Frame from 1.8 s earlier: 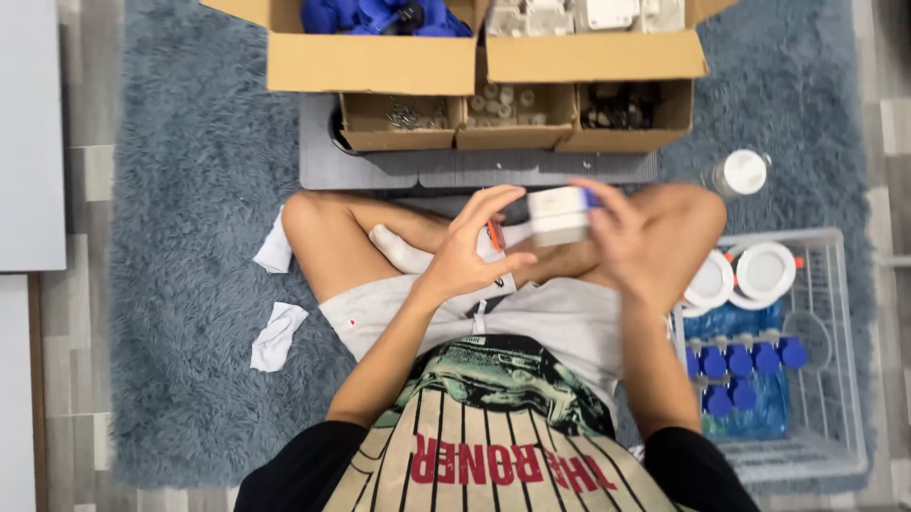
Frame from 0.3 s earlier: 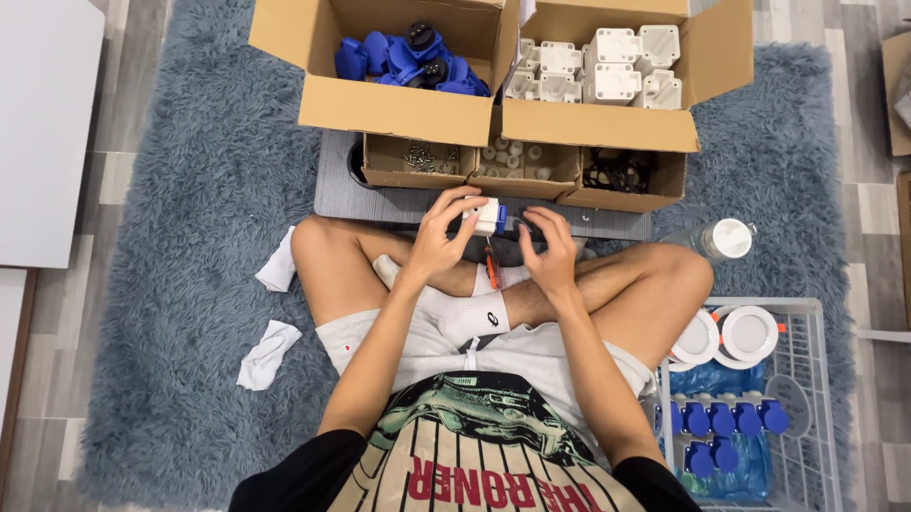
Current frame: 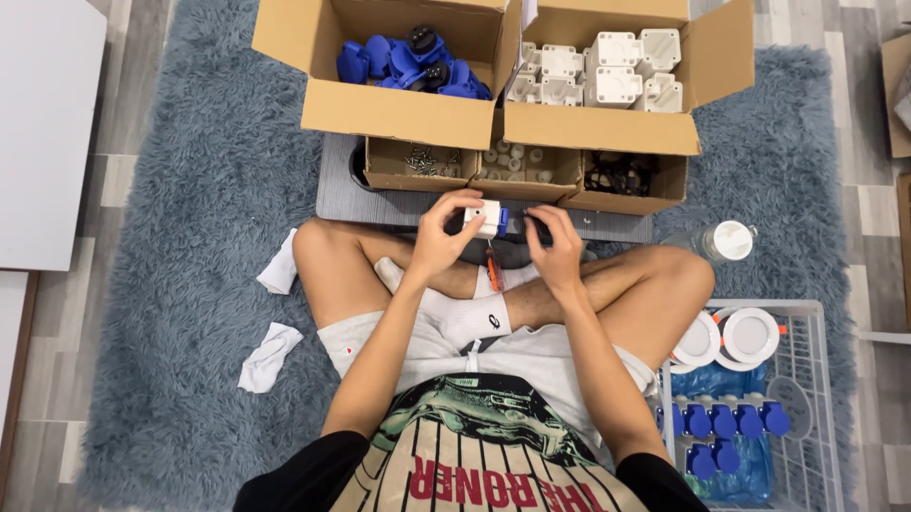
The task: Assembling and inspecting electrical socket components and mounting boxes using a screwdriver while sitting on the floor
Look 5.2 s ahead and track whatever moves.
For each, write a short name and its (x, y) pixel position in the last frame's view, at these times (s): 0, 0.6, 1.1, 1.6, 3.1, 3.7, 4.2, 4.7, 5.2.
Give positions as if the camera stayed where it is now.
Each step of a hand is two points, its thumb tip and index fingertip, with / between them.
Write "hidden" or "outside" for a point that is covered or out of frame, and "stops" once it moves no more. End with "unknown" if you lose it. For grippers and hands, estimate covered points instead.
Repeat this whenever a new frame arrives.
left hand: (483, 219)/(483, 204) (491, 220)/(485, 201) (492, 217)/(475, 210) (477, 224)/(488, 207) (528, 179)/(518, 178) (516, 491)/(531, 492) (510, 501)/(519, 501) (538, 476)/(555, 481) (597, 502)/(614, 511)
right hand: (529, 219)/(528, 211) (487, 235)/(502, 202) (484, 235)/(502, 204) (485, 234)/(502, 203) (480, 236)/(502, 209) (478, 245)/(508, 199) (480, 301)/(488, 273) (488, 292)/(489, 274) (485, 294)/(488, 278)

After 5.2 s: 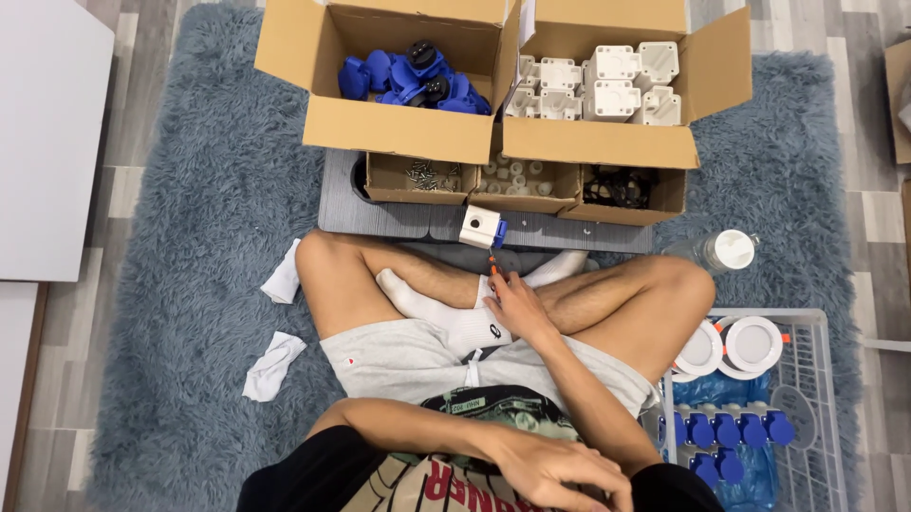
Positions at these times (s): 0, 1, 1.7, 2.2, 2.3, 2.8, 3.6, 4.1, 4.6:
orange-handled screwdriver: (494, 267) (570, 285) (584, 257) stops
left hand: (598, 510)/outside (499, 253)/(500, 224) (495, 239)/(504, 220) stops
right hand: (488, 298)/(491, 282) (607, 293)/(605, 280) (643, 265)/(633, 259) (634, 263)/(626, 256) (629, 260)/(619, 251) (605, 271)/(609, 261) (605, 262)/(595, 257) (597, 272)/(606, 252) (602, 273)/(614, 251)

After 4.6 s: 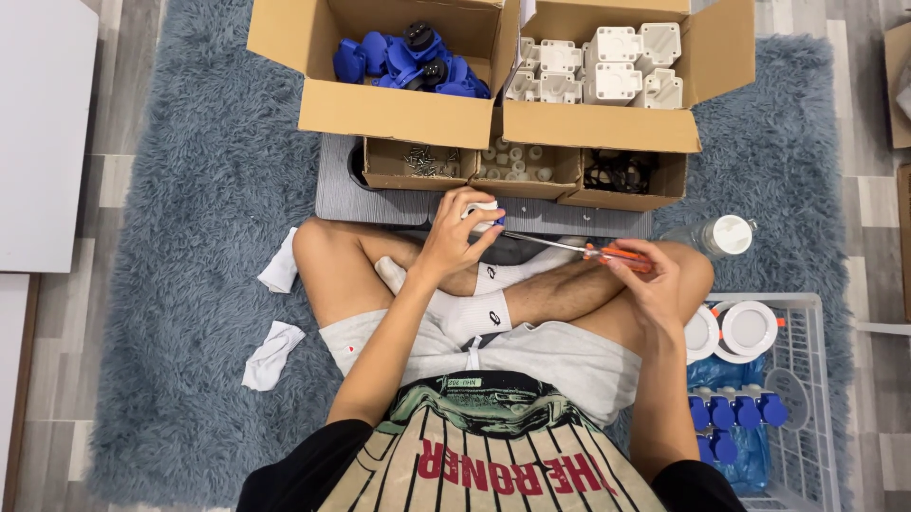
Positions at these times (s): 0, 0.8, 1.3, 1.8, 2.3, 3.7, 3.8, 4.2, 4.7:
left hand: (502, 228)/(503, 214) (499, 230)/(502, 215) (496, 230)/(501, 215) (493, 235)/(501, 214) (493, 236)/(501, 213) (496, 233)/(503, 212) (496, 233)/(502, 212) (498, 223)/(508, 216) (454, 170)/(448, 166)
right hand: (605, 263)/(616, 242) (613, 252)/(609, 245) (620, 246)/(606, 250) (620, 247)/(606, 247) (601, 268)/(610, 244) (609, 264)/(616, 252) (609, 265)/(616, 254) (616, 260)/(623, 249) (626, 260)/(632, 249)

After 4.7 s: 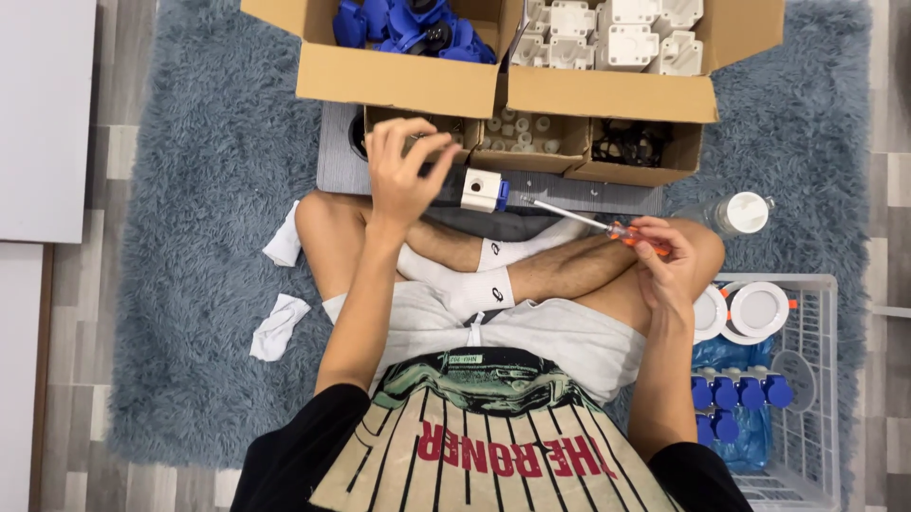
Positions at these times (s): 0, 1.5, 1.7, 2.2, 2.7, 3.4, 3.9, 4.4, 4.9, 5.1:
orange-handled screwdriver: (605, 226) (586, 227) stops
left hand: (456, 143)/(451, 139) (506, 226)/(501, 203) (500, 212)/(498, 205) (499, 211)/(499, 203) (499, 207)/(501, 195) (500, 202)/(500, 193) stops
right hand: (634, 242)/(640, 230) (634, 229)/(628, 223) (634, 229)/(627, 222) (629, 227)/(623, 221) (604, 245)/(612, 226) (607, 242)/(616, 225) (614, 235)/(615, 226) (617, 227)/(610, 227) (628, 220)/(609, 230) (620, 229)/(618, 223)

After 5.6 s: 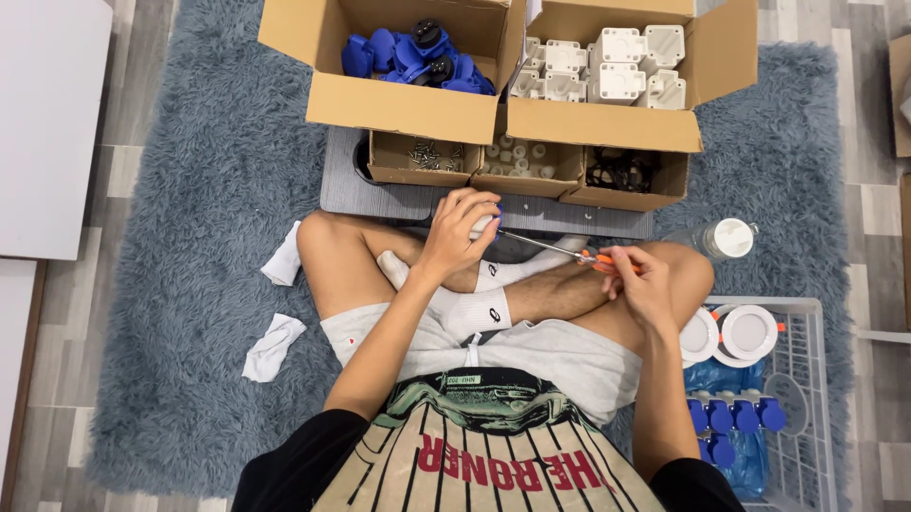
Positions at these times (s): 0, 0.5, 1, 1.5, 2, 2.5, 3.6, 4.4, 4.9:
orange-handled screwdriver: (575, 253) (575, 251) (578, 250) (578, 250) (578, 250) (580, 250) (591, 243) (588, 235) (583, 244)
left hand: (499, 220)/(500, 214) (497, 222)/(499, 213) (493, 235)/(499, 213) (492, 236)/(499, 213) (492, 235)/(501, 207) (495, 232)/(502, 207) (442, 159)/(440, 159) (497, 234)/(495, 191) (492, 236)/(496, 218)
right hand: (617, 249)/(604, 249) (617, 249)/(604, 249) (606, 259)/(607, 248) (605, 263)/(610, 247) (609, 257)/(610, 246) (612, 253)/(610, 246) (626, 257)/(625, 247) (633, 249)/(634, 236) (637, 252)/(632, 242)

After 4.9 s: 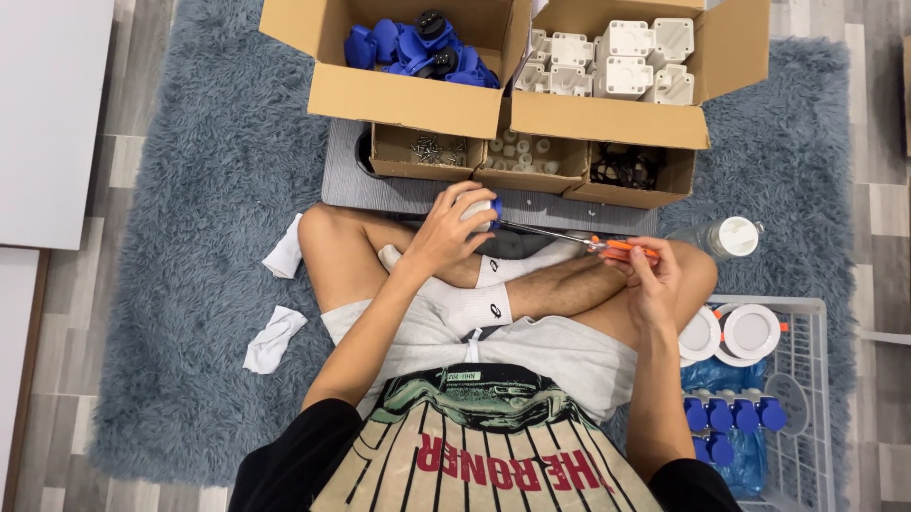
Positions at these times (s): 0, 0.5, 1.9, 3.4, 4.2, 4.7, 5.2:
left hand: (493, 232)/(498, 214) (497, 228)/(496, 219) (489, 232)/(499, 219) (499, 224)/(506, 216) (459, 188)/(457, 182) (494, 228)/(495, 189) (494, 226)/(496, 203)
right hand: (639, 249)/(635, 240) (634, 250)/(630, 241) (602, 260)/(614, 239) (629, 250)/(617, 248) (635, 256)/(628, 245) (635, 254)/(630, 237) (640, 248)/(634, 240)

